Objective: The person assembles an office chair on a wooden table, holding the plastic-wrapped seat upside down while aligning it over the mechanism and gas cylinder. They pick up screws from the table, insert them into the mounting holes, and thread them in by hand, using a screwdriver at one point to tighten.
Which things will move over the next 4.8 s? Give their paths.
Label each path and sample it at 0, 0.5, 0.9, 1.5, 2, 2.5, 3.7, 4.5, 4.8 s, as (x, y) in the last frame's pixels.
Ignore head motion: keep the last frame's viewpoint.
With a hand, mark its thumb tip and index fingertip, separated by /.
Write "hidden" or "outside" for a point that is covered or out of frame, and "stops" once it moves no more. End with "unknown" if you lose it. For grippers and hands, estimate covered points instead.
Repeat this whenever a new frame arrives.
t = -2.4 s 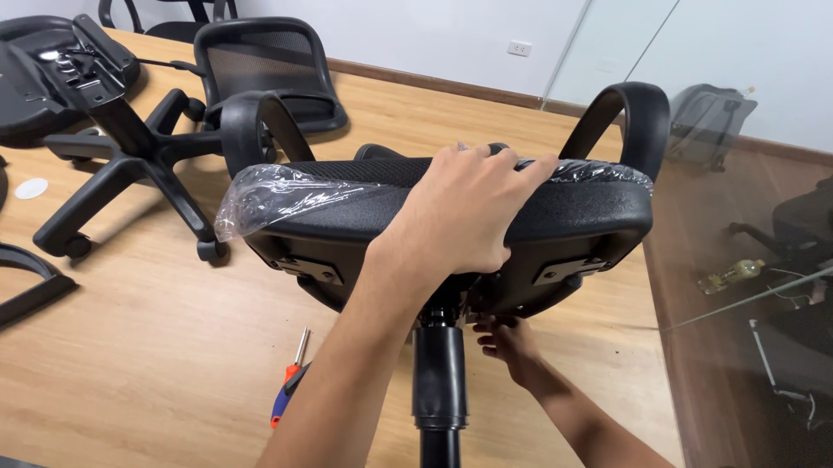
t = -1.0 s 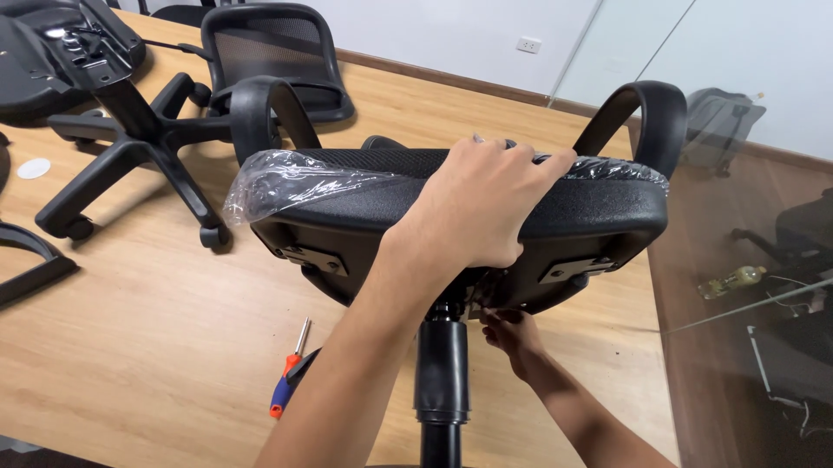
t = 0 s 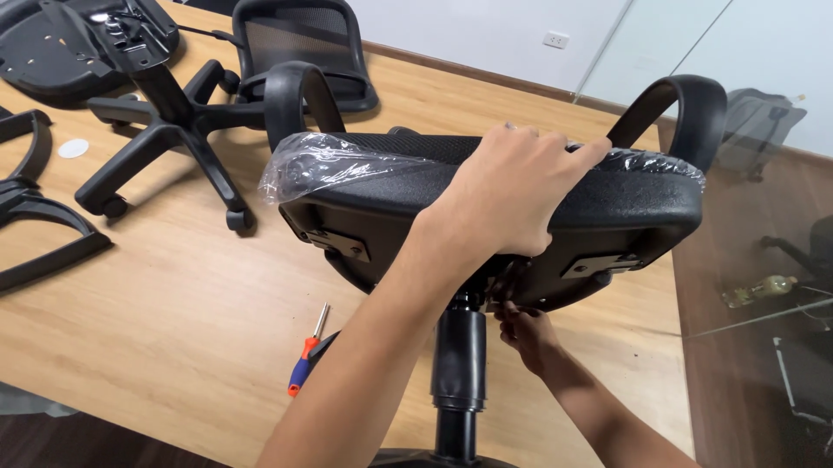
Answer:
black office chair with plastic-wrapped seat: (474, 244) (485, 243) (485, 243) (472, 254) (492, 246) (490, 237) (484, 230) stops
left hand: (529, 209)/(594, 138) (544, 226)/(613, 123) (356, 213)/(293, 94) (405, 271)/(391, 274) (418, 276)/(424, 269) (419, 268)/(414, 270) (371, 457)/(384, 437) (324, 362)/(334, 348) (307, 318)/(313, 302)
right hand: (502, 302)/(493, 305) (505, 297)/(495, 305) (511, 304)/(509, 307) (498, 311)/(494, 313) (527, 308)/(522, 309) (543, 288)/(519, 301) outside/(489, 442) outside (338, 437)/(337, 421)

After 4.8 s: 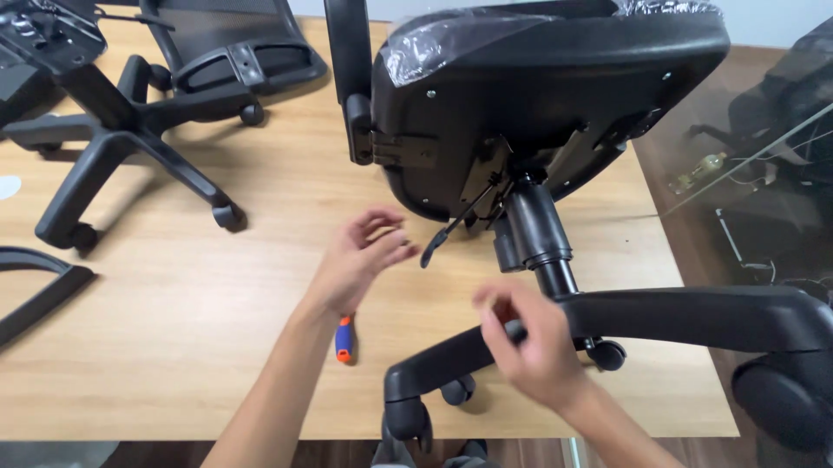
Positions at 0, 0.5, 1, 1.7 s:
black office chair with plastic-wrapped seat: (527, 124) (527, 124) (527, 97) (537, 113)
left hand: (401, 233)/(400, 219) (451, 194)/(455, 188) (503, 43)/outside (490, 87)/outside
right hand: (487, 313)/(481, 300) (479, 215)/(481, 210) (485, 210)/(478, 212) (480, 217)/(480, 213)

